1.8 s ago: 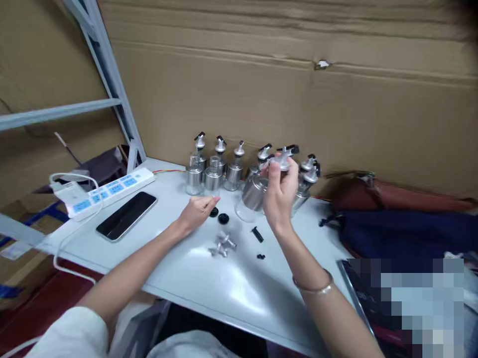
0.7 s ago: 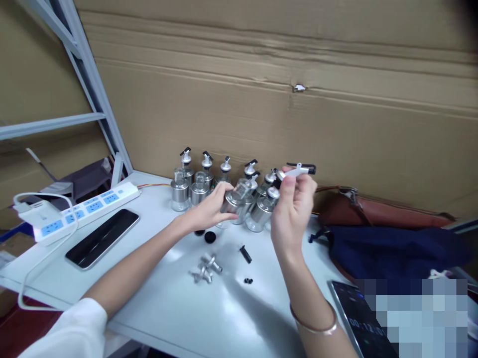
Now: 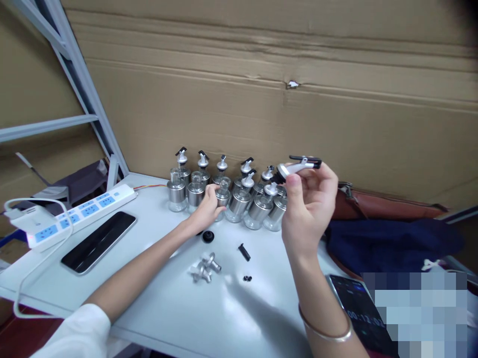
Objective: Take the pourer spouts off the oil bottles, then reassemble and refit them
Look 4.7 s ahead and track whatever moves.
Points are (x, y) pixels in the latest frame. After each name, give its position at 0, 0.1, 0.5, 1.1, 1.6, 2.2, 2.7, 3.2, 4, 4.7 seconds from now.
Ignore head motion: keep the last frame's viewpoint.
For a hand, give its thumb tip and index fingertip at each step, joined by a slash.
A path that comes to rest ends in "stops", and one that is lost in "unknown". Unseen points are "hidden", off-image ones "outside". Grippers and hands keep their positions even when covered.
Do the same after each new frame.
silver pourer spout: (291, 169) (292, 172) (260, 212) (249, 226) (248, 250) (238, 226) (229, 232) (229, 234) (245, 234) (240, 231)
black spout lever: (306, 160) (308, 162) (269, 206) (258, 227) (253, 237) (262, 237) (249, 247) stops
black rubber stopper: (278, 178) (279, 180) (254, 218) (239, 228) (241, 254) (229, 231) (221, 235) (222, 239) hidden hidden
small black spout cap: hidden hidden hidden hidden hidden hidden (237, 227) (237, 233) (247, 231) (255, 230)
left hand: (224, 207)/(221, 188) (221, 207)/(220, 186) (223, 201)/(220, 169) (237, 233)/(231, 233) (251, 262)/(234, 253) (235, 236)/(235, 228) (229, 243)/(225, 237) (225, 242)/(223, 243) (240, 241)/(242, 242) (240, 225)/(232, 232)
right hand: (293, 173)/(305, 164) (295, 177)/(319, 159) (263, 218)/(271, 200) (249, 235)/(260, 216) (250, 241)/(245, 232) (258, 226)/(258, 236) (253, 246)/(258, 253) (251, 239)/(252, 252) (255, 229)/(261, 250) (257, 230)/(254, 231)

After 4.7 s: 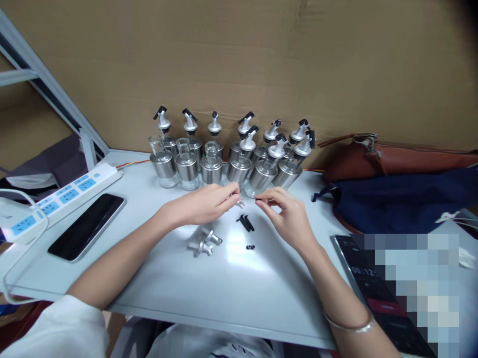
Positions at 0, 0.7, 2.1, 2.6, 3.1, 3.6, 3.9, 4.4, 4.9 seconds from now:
silver pourer spout: (239, 203) (232, 206) (239, 215) (245, 207) (251, 203) (236, 212) (229, 225) (220, 231) (217, 235)
black rubber stopper: hidden hidden hidden (236, 205) (202, 193) (207, 201) stops
small black spout cap: (257, 200) (256, 247) hidden hidden (256, 249) stops
left hand: (239, 197)/(229, 205) (237, 202)/(227, 209) (244, 212)/(229, 210) (249, 185)/(223, 205) (210, 185)/(197, 191) (200, 198)/(209, 202) (197, 221)/(211, 201) (195, 217)/(211, 202) (202, 233)/(217, 208)
right hand: (258, 200)/(255, 201) (261, 250)/(257, 251) (243, 210)/(249, 228) (243, 216)/(241, 223) (260, 210)/(250, 195) (244, 216)/(244, 220) (232, 234)/(236, 238) (224, 248)/(217, 242) (222, 245)/(214, 241)

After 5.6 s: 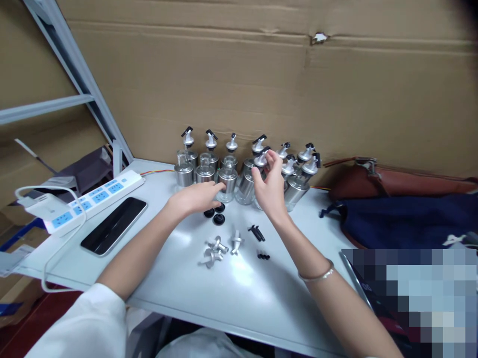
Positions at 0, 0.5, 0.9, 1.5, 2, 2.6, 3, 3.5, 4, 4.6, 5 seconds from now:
glass oil bottle with steel sleeve: (247, 184) (246, 186) (262, 202) (259, 199) (255, 190) (255, 185) (256, 181) stops
silver pourer spout: (261, 159) (263, 162) (297, 165) (284, 161) (333, 137) (325, 142) (275, 192) (259, 215) (265, 225) (242, 204) (242, 204)
black spout lever: (265, 150) (267, 153) (314, 152) (294, 156) (353, 125) (350, 137) (290, 189) (269, 213) (272, 217) (274, 232) (277, 230)
black rubber stopper: hidden hidden (285, 177) (276, 168) (318, 150) (303, 147) (264, 194) (250, 220) (257, 232) (231, 209) (231, 209)
left hand: (220, 204)/(225, 192) (238, 193)/(242, 191) (268, 215)/(270, 183) (265, 208)/(263, 189) (253, 203)/(251, 182) (243, 200)/(254, 187) (256, 220)/(261, 185) (263, 226)/(260, 213) (269, 243)/(253, 237) (237, 211)/(239, 204) (236, 213)/(238, 207)
right hand: (254, 168)/(265, 151) (255, 162)/(262, 157) (292, 171)/(286, 156) (290, 160)/(276, 164) (339, 139)/(319, 134) (319, 149)/(322, 140) (273, 199)/(274, 190) (259, 220)/(263, 208) (275, 226)/(264, 216) (274, 222)/(273, 226) (273, 231)/(267, 231)

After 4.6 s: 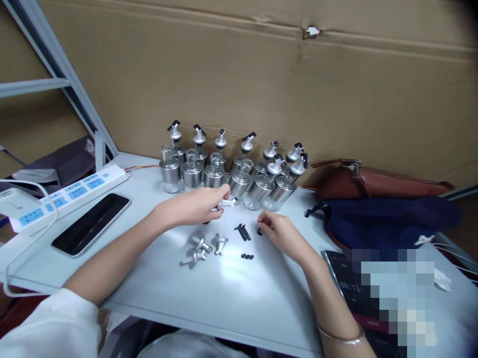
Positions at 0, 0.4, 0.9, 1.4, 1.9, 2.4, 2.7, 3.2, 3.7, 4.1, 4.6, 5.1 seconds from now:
silver pourer spout: (227, 203) (227, 204) (226, 203) (228, 202) (228, 202) (227, 202) (228, 202) (227, 202) (231, 212) (231, 225) (235, 221) (242, 222)
black spout lever: (259, 232) (262, 229) (253, 229) (253, 236) (250, 238) (247, 231) (244, 233) (244, 230) (249, 232) stops
black rubber stopper: (216, 208) (215, 209) (215, 208) (217, 206) (217, 205) (216, 206) (216, 205) (216, 206) (222, 213) (220, 223) hidden hidden
small black spout cap: (235, 200) (237, 201) (236, 201) (237, 198) (237, 198) (237, 198) (237, 198) (237, 198) (240, 209) hidden hidden hidden
left hand: (221, 210)/(224, 203) (221, 212)/(223, 206) (223, 212)/(224, 206) (226, 211)/(226, 204) (225, 210)/(225, 204) (225, 210)/(225, 204) (225, 209)/(225, 203) (224, 209)/(225, 204) (228, 221)/(226, 216) (227, 234)/(234, 230) (231, 229)/(239, 227) (243, 240)/(242, 221)
right hand: (260, 222)/(259, 226) (258, 230)/(252, 230) (263, 231)/(253, 229) (263, 237)/(250, 239) (258, 240)/(248, 239) (255, 235)/(245, 239) (250, 234)/(240, 238) (249, 235)/(238, 238) (245, 220)/(239, 214) (245, 221)/(239, 227) (249, 220)/(246, 232) (255, 216)/(259, 235)

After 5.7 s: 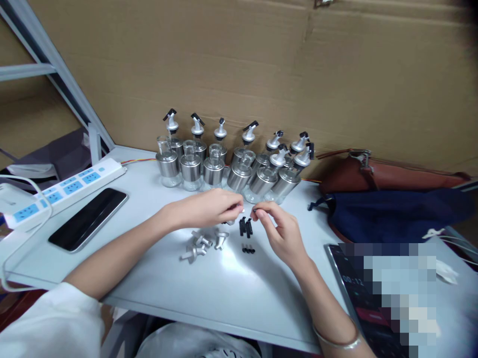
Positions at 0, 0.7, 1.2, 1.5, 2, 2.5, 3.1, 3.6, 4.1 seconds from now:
silver pourer spout: (238, 213) (225, 207) (225, 208) (226, 207) (226, 208) (226, 208) (226, 208) (230, 217) (235, 217)
black rubber stopper: hidden hidden hidden hidden hidden hidden hidden (226, 223) (236, 226)
small black spout cap: (254, 210) (259, 247) (253, 245) (252, 248) (248, 247) (249, 247) stops
left hand: (242, 210)/(234, 219) (236, 204)/(226, 209) (237, 205)/(227, 209) (236, 206)/(226, 209) (236, 206)/(226, 209) (236, 206)/(226, 208) (236, 206)/(226, 208) (241, 208)/(228, 217) (244, 208)/(231, 223)
right hand: (257, 210)/(253, 218) (265, 251)/(262, 252) (263, 246)/(252, 249) (262, 257)/(251, 251) (257, 255)/(237, 252) (259, 256)/(243, 252) (263, 256)/(246, 253) (240, 226)/(244, 222) (239, 231)/(247, 238)

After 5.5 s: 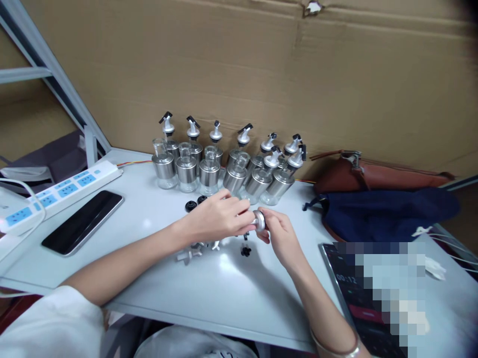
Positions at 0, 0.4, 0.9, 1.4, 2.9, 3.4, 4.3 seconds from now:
silver pourer spout: (257, 221) (253, 221) (239, 223) (221, 191) hidden hidden hidden
black rubber stopper: (264, 223) (261, 223) (253, 229) (257, 230) (207, 212) stops
left hand: (256, 224)/(241, 221) (252, 211)/(232, 225) (246, 205)/(212, 219) (211, 171)/(181, 191) (183, 267)/(206, 236) (195, 269)/(209, 231) (224, 211)/(231, 181)
right hand: (255, 207)/(266, 229) (259, 213)/(262, 238) (253, 234)/(243, 224) (261, 237)/(257, 225) (201, 268)/(208, 229) (198, 274)/(198, 233) (266, 162)/(283, 156)

